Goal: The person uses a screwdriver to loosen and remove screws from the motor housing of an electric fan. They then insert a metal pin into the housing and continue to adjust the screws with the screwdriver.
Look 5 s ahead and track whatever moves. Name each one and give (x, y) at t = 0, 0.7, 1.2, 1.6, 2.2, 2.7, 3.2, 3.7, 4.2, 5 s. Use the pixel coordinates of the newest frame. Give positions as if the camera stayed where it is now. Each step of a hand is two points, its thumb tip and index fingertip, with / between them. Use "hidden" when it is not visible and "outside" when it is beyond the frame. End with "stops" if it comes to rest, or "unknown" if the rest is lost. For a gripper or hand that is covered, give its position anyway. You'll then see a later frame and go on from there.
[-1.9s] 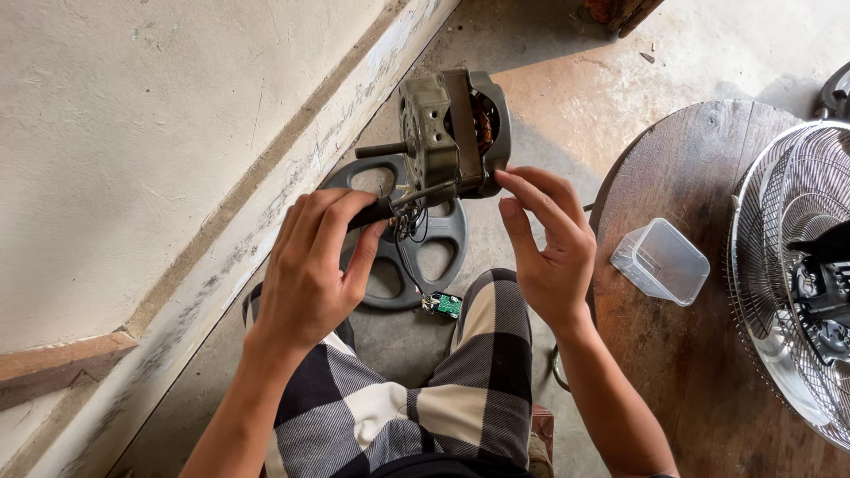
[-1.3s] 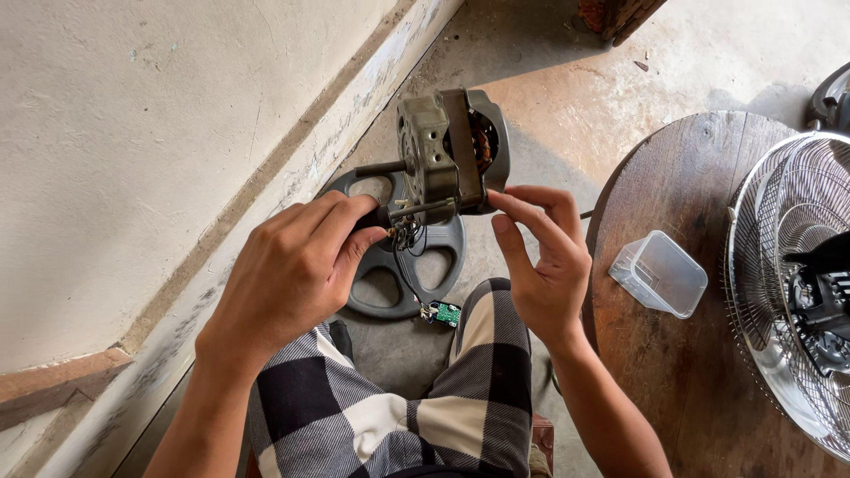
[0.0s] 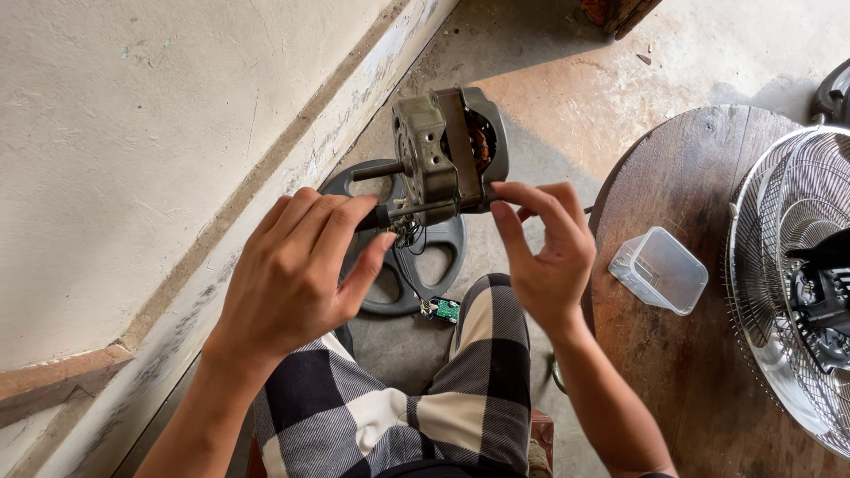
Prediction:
black-handled screwdriver: (379, 215) (377, 207) (376, 207) (375, 206) (372, 198) (374, 202) (373, 202) (378, 201) (380, 200) (373, 201)
left hand: (383, 240)/(366, 210) (389, 231)/(373, 205) (388, 225)/(373, 207) (381, 222)/(370, 190) (380, 223)/(361, 200) (380, 227)/(367, 203) (381, 227)/(369, 201) (368, 221)/(368, 196) (359, 213)/(370, 201) (370, 232)/(360, 202)
right hand: (496, 210)/(499, 189) (485, 193)/(492, 179) (490, 188)/(493, 181) (487, 186)/(490, 180) (488, 197)/(494, 181) (492, 188)/(491, 185) (498, 187)/(495, 187) (500, 191)/(493, 187) (499, 189)/(492, 185) (491, 192)/(494, 186)

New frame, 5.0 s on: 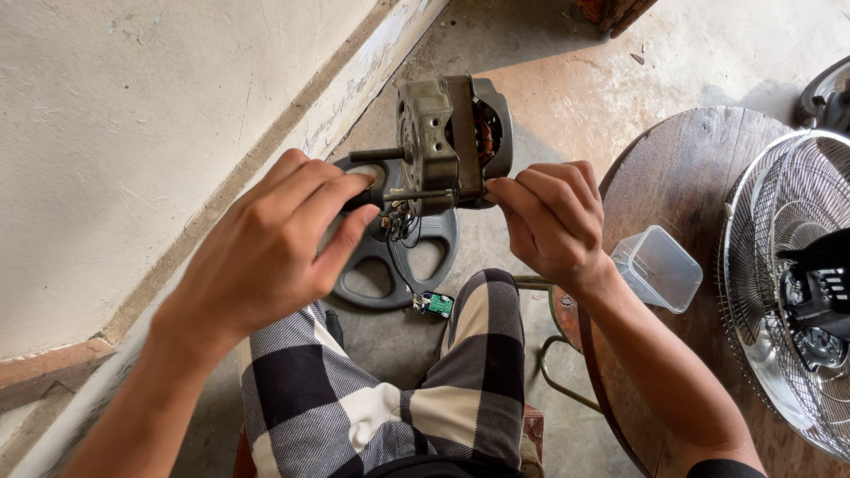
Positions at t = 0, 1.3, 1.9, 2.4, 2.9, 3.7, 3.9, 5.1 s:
left hand: (370, 227)/(361, 197) (386, 223)/(386, 191) (385, 216)/(376, 184) (372, 211)/(372, 184) (375, 225)/(363, 192) (387, 226)/(375, 197) (380, 223)/(359, 223) (388, 206)/(379, 205)

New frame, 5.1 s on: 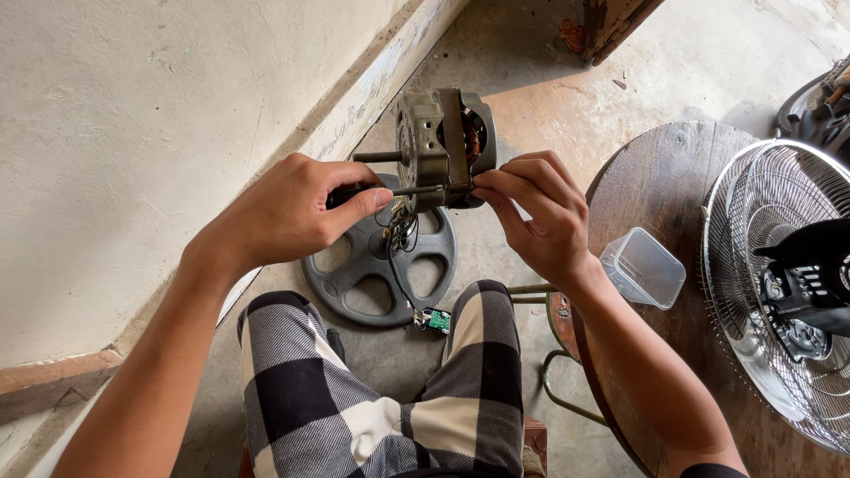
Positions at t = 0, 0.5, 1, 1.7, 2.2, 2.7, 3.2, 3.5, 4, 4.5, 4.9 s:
left hand: (382, 206)/(374, 208) (384, 209)/(382, 195) (388, 210)/(389, 198) (381, 210)/(389, 190) (374, 207)/(388, 186) (361, 194)/(389, 188) (389, 210)/(379, 176) (381, 204)/(377, 196) (387, 202)/(383, 198) (393, 204)/(385, 206) (392, 201)/(388, 200)
right hand: (478, 191)/(481, 180) (482, 187)/(483, 179) (482, 188)/(484, 181) (483, 187)/(485, 181) (479, 188)/(483, 180) (480, 188)/(484, 180) (477, 187)/(484, 176) (477, 190)/(482, 179) (494, 186)/(479, 180) (482, 186)/(479, 182) (498, 187)/(480, 181)

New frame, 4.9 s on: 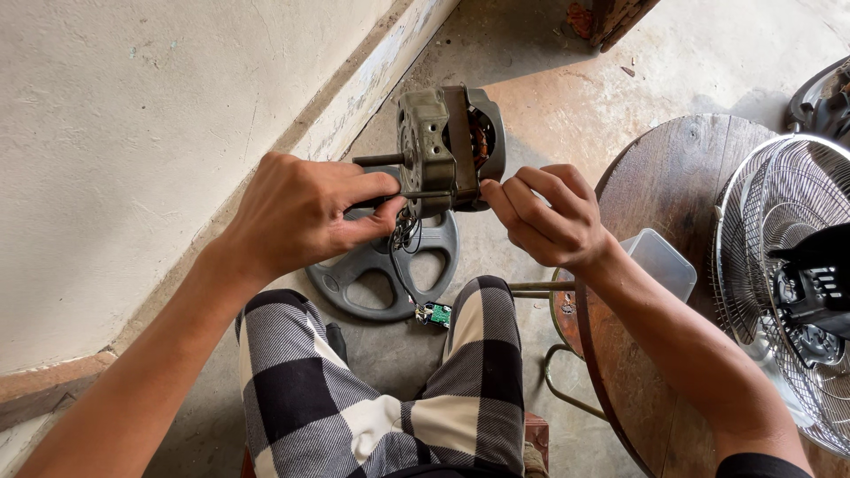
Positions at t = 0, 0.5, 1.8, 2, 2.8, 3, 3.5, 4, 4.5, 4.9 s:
left hand: (393, 205)/(389, 203) (398, 206)/(385, 198) (381, 196)/(380, 221) (389, 206)/(380, 211) (389, 225)/(368, 216) (394, 222)/(362, 219) (391, 215)/(363, 199) (393, 208)/(356, 190) (392, 219)/(360, 208) (383, 200)/(373, 236)
right hand: (503, 189)/(485, 183) (499, 187)/(485, 186) (484, 192)/(486, 184) (487, 189)/(487, 183) (489, 192)/(490, 189) (489, 192)/(490, 188) (491, 193)/(490, 189) (496, 189)/(491, 183) (486, 195)/(492, 181) (486, 191)/(488, 183)

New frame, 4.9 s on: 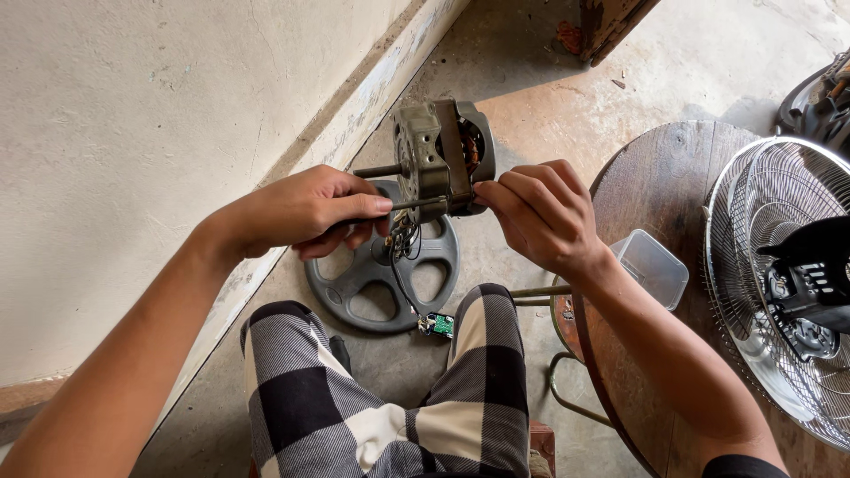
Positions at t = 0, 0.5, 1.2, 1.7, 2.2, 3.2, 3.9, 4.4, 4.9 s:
left hand: (381, 205)/(373, 240) (396, 221)/(390, 231) (404, 221)/(385, 209) (386, 194)/(382, 185) (388, 225)/(381, 216) (396, 226)/(392, 230) (400, 231)/(396, 222) (390, 226)/(384, 224) (391, 236)/(383, 226)

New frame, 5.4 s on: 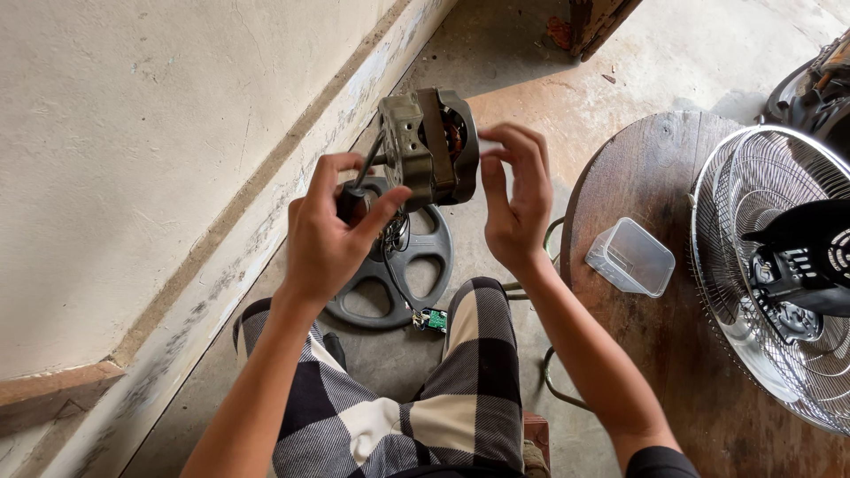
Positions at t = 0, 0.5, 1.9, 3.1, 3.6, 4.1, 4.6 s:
black-handled screwdriver: (356, 186) (376, 174) (580, 322) (598, 335) (609, 335) stops
left hand: (400, 200)/(368, 170) (419, 190)/(386, 132) (613, 337)/(603, 316) (597, 329)/(585, 320) (606, 324)/(597, 314) (610, 303)/(608, 285) (611, 285)/(616, 260)
right hand: (489, 157)/(487, 131) (480, 162)/(467, 112) (589, 362)/(599, 332) (614, 352)/(634, 334) (637, 349)/(656, 332) (649, 308)/(659, 292) (628, 279)/(628, 265)

